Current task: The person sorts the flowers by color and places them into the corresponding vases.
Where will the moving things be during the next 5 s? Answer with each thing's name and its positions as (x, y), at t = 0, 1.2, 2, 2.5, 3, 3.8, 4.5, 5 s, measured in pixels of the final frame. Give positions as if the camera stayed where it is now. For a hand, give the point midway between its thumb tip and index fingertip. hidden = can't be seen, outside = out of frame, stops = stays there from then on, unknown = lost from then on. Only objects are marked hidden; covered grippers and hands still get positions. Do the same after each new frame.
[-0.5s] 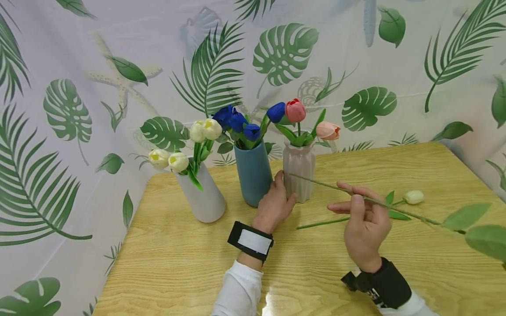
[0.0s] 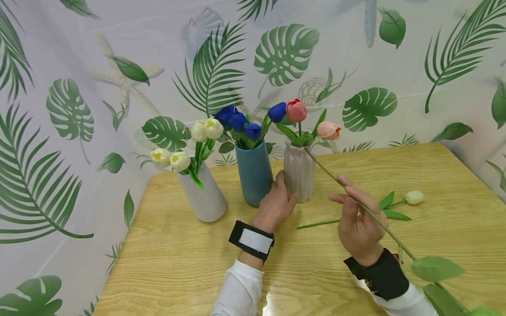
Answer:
pink rose with long stem: (411, 255) (317, 111) stops
white tulip with green leaves: (383, 210) (383, 210) (383, 210) (383, 210) (377, 211) (352, 196) (353, 192) (337, 191)
left hand: (293, 179) (293, 179) (293, 180) (294, 180) (292, 180) (286, 179) (274, 187) (245, 209)
right hand: (348, 190) (315, 158) (317, 183) (338, 213) (338, 216) (335, 209) (332, 196) (324, 190)

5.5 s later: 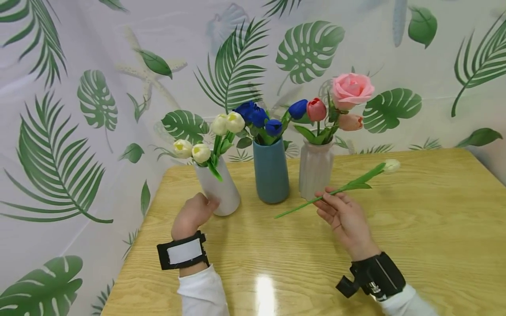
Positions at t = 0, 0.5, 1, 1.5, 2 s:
white tulip with green leaves: (352, 185) (370, 196) (329, 202) (263, 152) (223, 146)
left hand: (224, 196) (222, 181) (223, 177) stops
right hand: (326, 189) (315, 188) (277, 177) (239, 155) (234, 170)

